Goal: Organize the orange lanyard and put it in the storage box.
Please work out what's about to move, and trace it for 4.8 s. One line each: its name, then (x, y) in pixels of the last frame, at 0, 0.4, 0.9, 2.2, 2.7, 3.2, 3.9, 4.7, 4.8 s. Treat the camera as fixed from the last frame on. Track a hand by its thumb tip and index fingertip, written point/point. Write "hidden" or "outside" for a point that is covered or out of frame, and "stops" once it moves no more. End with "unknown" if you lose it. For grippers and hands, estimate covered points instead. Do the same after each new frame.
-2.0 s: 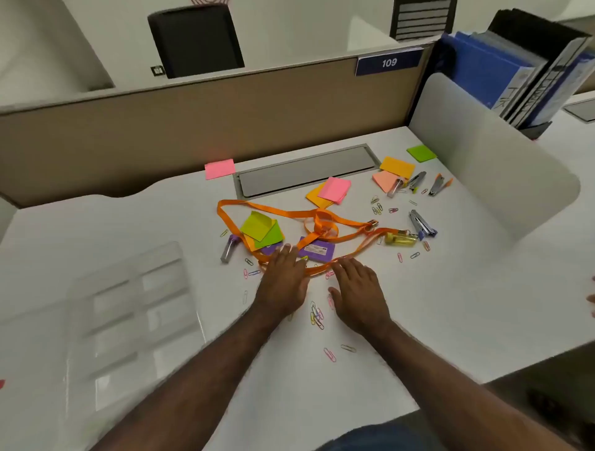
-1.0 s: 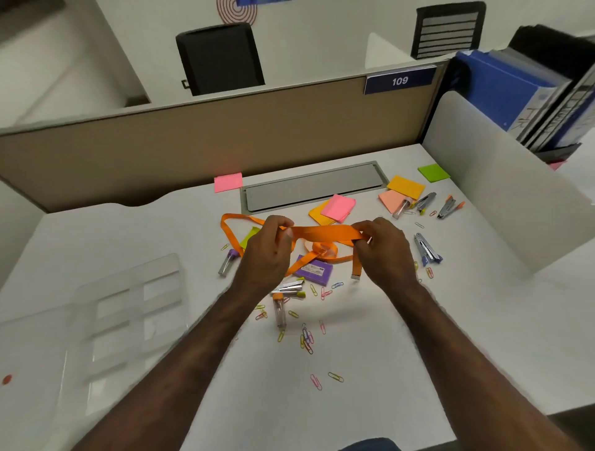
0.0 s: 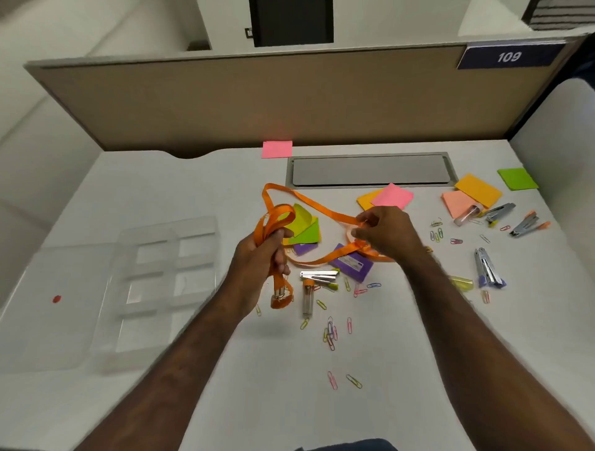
orange lanyard: (274, 246) (255, 249) (250, 240) (260, 206) (282, 328) (293, 323) (323, 301) (305, 286) (303, 290)
orange lanyard: (311, 205) (305, 205) (294, 223) outside hidden outside (343, 325) (341, 282) (338, 289)
left hand: (280, 230)/(292, 237) (263, 231)/(274, 238) (259, 221)/(273, 231) (281, 192)/(314, 213) (306, 268)/(330, 313) (300, 257)/(326, 274) (340, 279)/(349, 276) (316, 266)/(328, 265) (314, 268)/(326, 267)
right hand: (354, 231)/(360, 220) (351, 248)/(358, 247) (353, 186)/(354, 180) (282, 156)/(266, 144) (383, 39)/outside (383, 190)/(381, 164) (331, 320)/(332, 306) (367, 255)/(382, 233) (370, 251)/(380, 240)

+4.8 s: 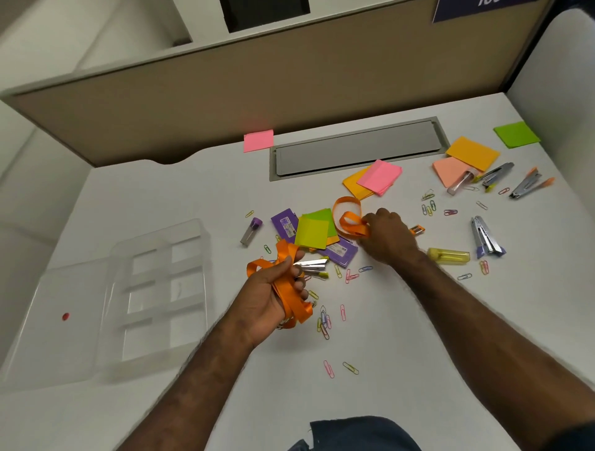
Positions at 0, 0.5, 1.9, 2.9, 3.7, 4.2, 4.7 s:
orange lanyard: (283, 285) (285, 288) (145, 368) (152, 310) (126, 321) (116, 324) (142, 321)
orange lanyard: (287, 287) (291, 289) (148, 362) (149, 306) (126, 321) (116, 324) (142, 321)
orange lanyard: (355, 220) (361, 236) (140, 352) (128, 302) (116, 321) (108, 325) (137, 323)
left hand: (292, 261)/(307, 258) (290, 267)/(305, 264) (136, 389)/(149, 385) (119, 354)/(150, 318) (87, 328)/(98, 314) (91, 325)/(93, 310) (127, 342)/(117, 317)
right hand: (359, 235)/(369, 222) (347, 230)/(357, 232) (120, 423)/(71, 324) (103, 297)/(88, 281) (120, 333)/(113, 314) (75, 365)/(84, 329) (117, 333)/(114, 322)

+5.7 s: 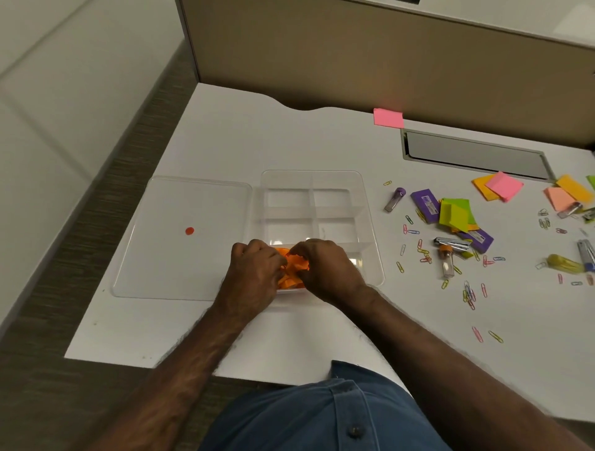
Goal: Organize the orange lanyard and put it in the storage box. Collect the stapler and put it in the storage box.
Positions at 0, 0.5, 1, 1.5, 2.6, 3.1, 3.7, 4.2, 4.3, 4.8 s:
yellow-tipped mini stapler: (453, 245) (453, 245) (453, 245) (456, 257) (513, 263) (511, 258) (499, 268) (491, 275) (495, 277) (520, 280)
blue-tipped mini stapler: (587, 256) (587, 256) (587, 256) (587, 256) hidden (573, 275) (566, 286) (535, 276) (530, 276) (523, 281)
left hand: (284, 270)/(281, 265) (350, 255)/(353, 244) (444, 266)/(444, 256) (466, 258)/(460, 244) (533, 272)/(507, 274) (531, 267)/(512, 265) (513, 270)/(505, 263) (509, 277)/(506, 272) (513, 278)/(513, 275) (548, 289)/(556, 288)
right hand: (297, 268)/(292, 254) (375, 252)/(378, 242) (464, 257)/(464, 238) (461, 266)/(459, 247) (594, 269)/(584, 250) (590, 277)/(581, 267) (581, 294)/(585, 296) (549, 289)/(550, 296) (547, 290)/(543, 297) (544, 301)/(551, 297)

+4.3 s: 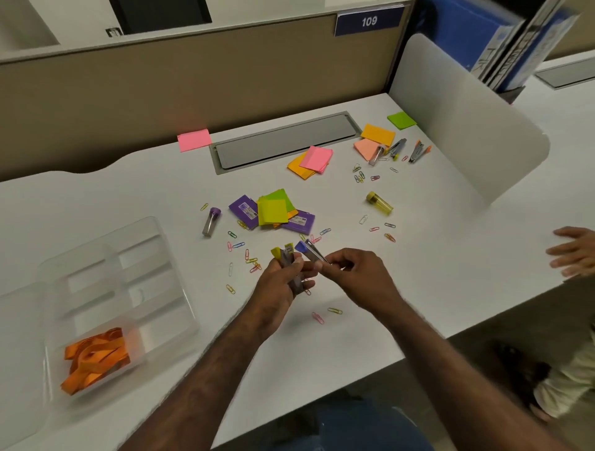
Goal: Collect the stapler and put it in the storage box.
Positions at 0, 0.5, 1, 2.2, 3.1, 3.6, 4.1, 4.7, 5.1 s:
yellow-tipped mini stapler: (288, 266) (298, 263) (318, 236) (347, 208) (344, 207) (330, 221) (318, 235) (246, 302) (182, 360)
blue-tipped mini stapler: (311, 252) (307, 259) (321, 236) (350, 208) (349, 207) (334, 219) (324, 232) (257, 294) (193, 349)
orange-tipped mini stapler: (419, 152) (419, 152) (419, 152) (391, 177) (357, 207) (344, 218) (334, 229) (269, 287) (209, 338)
yellow-tipped mini stapler: (396, 149) (396, 149) (396, 149) (396, 149) (396, 149) (392, 161) (384, 183) (290, 285) (220, 341)
left hand: (301, 259)/(305, 255) (323, 259)/(329, 255) (335, 230)/(332, 230) (367, 200)/(356, 203) (368, 200)/(355, 199) (353, 212)/(342, 210) (342, 225)/(332, 223) (277, 292)/(270, 279) (213, 345)/(207, 329)
right hand: (318, 263)/(324, 268) (321, 273)/(321, 268) (394, 196)/(397, 193) (397, 178)/(403, 171) (408, 163)/(401, 145) (405, 162)/(401, 155) (386, 191)/(386, 188) (287, 290)/(283, 286) (221, 340)/(217, 336)

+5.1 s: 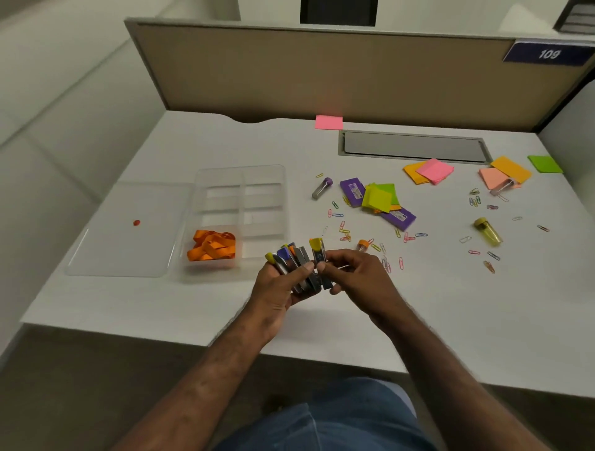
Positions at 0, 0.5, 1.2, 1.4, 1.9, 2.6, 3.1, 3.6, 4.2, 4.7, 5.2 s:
yellow-tipped mini stapler: (281, 267) (250, 253) (191, 236) (168, 232) (162, 224) (186, 212) (183, 211) (166, 210) (174, 207) (190, 207) (176, 206)
blue-tipped mini stapler: (291, 263) (259, 244) (195, 222) (169, 215) (156, 207) (184, 193) (180, 192) (165, 193) (170, 189) (181, 180) (204, 197)
orange-tipped mini stapler: (303, 263) (272, 245) (213, 225) (189, 220) (175, 210) (200, 204) (199, 200) (211, 210) (212, 215) (215, 218) (217, 221)
yellow-tipped mini stapler: (321, 260) (286, 237) (230, 206) (211, 199) (205, 219) (210, 221) stops
left hand: (310, 265)/(307, 254) (279, 245)/(272, 236) (212, 222)/(204, 215) (185, 216)/(180, 213) (174, 205)/(168, 202) (190, 194)/(195, 198) (191, 195)/(191, 202) (176, 193)/(175, 198) (174, 190)/(175, 186) (184, 186)/(191, 185) (164, 185)/(174, 183)
right hand: (320, 262)/(317, 258) (288, 246)/(284, 237) (231, 211)/(230, 205) (217, 204)/(214, 200) (215, 219)/(210, 217) (204, 201)/(193, 178) (206, 197)/(203, 192) (214, 207)/(215, 207) (217, 211)/(221, 211) (181, 190)/(193, 186) (211, 204)/(211, 197)

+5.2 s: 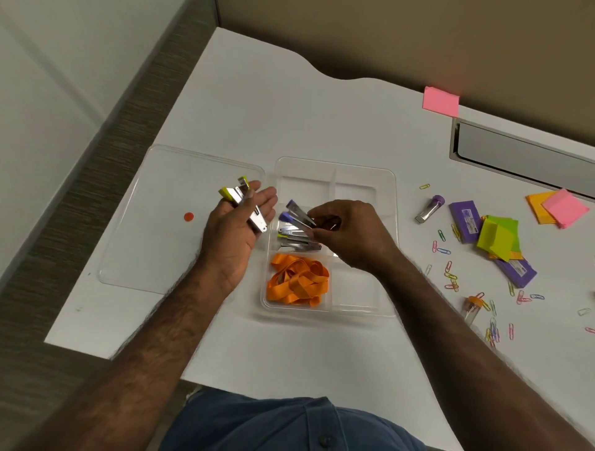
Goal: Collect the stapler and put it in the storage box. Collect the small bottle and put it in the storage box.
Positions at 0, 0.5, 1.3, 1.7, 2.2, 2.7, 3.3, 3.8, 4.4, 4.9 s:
yellow-tipped mini stapler: (244, 205) (255, 203) (311, 220) (309, 227) (308, 229) (289, 220) stops
blue-tipped mini stapler: (302, 219) (296, 244) (301, 247) stops
small bottle with orange cap: (471, 310) (471, 310) (471, 310) (471, 310) (471, 310) (471, 310) (471, 310) (487, 312) (457, 284) (449, 285)
left hand: (252, 195)/(259, 186) (258, 196)/(269, 187) (306, 225)/(313, 203) (293, 231)/(295, 216) (298, 235)/(300, 225) (359, 250)/(364, 236) (484, 320)/(487, 301) (501, 322)/(490, 300) (464, 282)/(460, 286) (462, 285)/(451, 280)
right hand: (311, 230)/(309, 216) (317, 250)/(301, 238) (317, 222)/(321, 212) (313, 227)/(322, 220) (312, 236)/(318, 226) (375, 250)/(383, 240) (461, 308)/(481, 287) (475, 318)/(483, 292) (473, 289)/(478, 247) (418, 229)/(437, 196)

